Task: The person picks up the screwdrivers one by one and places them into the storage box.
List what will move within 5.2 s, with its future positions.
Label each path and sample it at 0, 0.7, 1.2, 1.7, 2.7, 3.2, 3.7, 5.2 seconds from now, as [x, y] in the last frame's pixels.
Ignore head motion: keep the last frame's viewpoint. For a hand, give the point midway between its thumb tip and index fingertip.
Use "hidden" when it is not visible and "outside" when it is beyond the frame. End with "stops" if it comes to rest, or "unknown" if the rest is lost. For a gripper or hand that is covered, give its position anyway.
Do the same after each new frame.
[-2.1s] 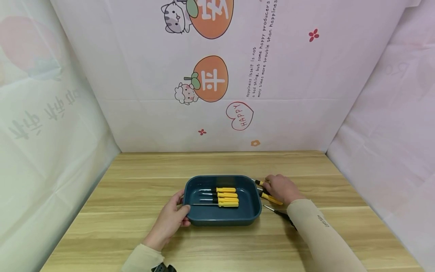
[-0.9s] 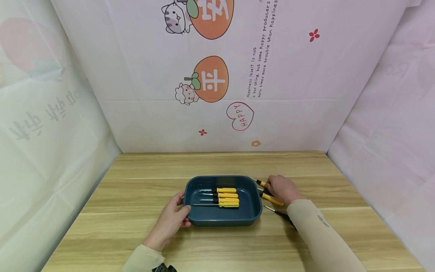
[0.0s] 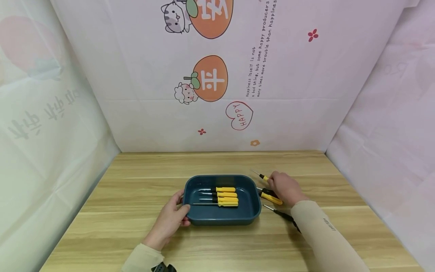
yellow-handled screwdriver with black collar: [266, 178] [262, 172] [256, 170] [250, 171] [234, 179] [228, 187] [224, 194] [220, 207]
right hand: [274, 182] [270, 175] [264, 174] [257, 175] [242, 183] [236, 190] [233, 196] [228, 207]

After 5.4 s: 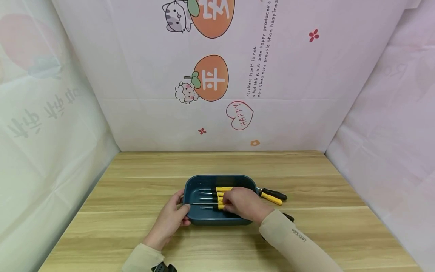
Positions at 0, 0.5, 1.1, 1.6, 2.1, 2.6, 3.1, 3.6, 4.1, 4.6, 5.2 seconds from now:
right hand: [228, 207] [229, 208] [229, 209] [227, 205] [225, 200] [227, 191] [229, 186] [232, 182] unknown

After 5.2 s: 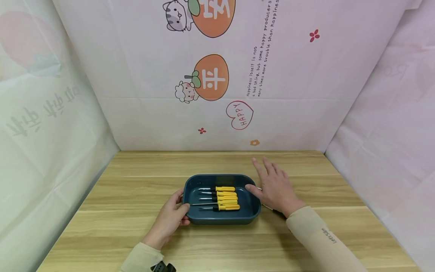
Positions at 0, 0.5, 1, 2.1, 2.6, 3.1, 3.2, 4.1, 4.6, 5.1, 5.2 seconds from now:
large black-handled screwdriver: [267, 191] [267, 191] [267, 191] [267, 191] [267, 190] [268, 189] [268, 189] [270, 188] [270, 186] [270, 182] [269, 181]
right hand: [254, 172] [262, 171] [269, 172] [274, 185] [275, 190] [276, 192] [276, 193] [276, 192] [277, 191] [277, 186] [276, 185]

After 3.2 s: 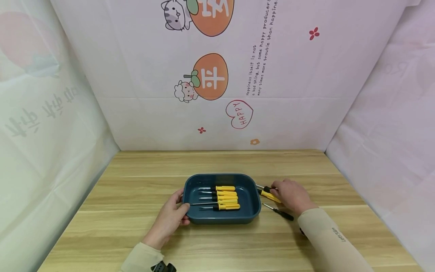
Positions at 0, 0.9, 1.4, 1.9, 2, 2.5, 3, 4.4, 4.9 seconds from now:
large black-handled screwdriver: [267, 189] [269, 188] [270, 185] [269, 181] [269, 181] [264, 175] [258, 173] [236, 182] [230, 189]
right hand: [276, 192] [277, 192] [278, 190] [277, 185] [276, 184] [271, 179] [265, 177] [244, 185] [238, 191]

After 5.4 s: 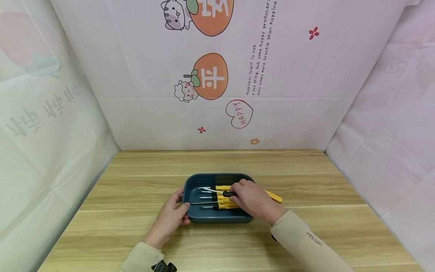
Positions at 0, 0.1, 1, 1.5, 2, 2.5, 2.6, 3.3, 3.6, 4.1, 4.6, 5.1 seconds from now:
large black-handled screwdriver: [227, 193] [226, 195] [224, 202] [222, 206] [222, 209] [221, 209] [222, 210] stops
right hand: [235, 196] [235, 197] [231, 204] [230, 207] [229, 209] [229, 210] [229, 211] [230, 213] [230, 213] [230, 213] [230, 213] [228, 209]

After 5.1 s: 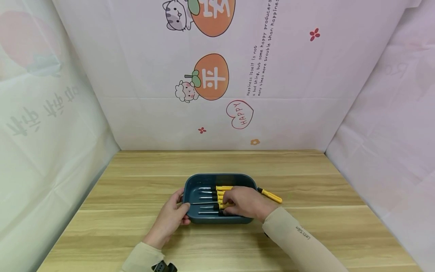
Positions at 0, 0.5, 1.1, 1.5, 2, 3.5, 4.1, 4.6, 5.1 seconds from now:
right hand: [228, 209] [228, 196] [238, 174] [249, 166] [261, 164] [269, 173] [270, 179] [271, 185] [272, 191]

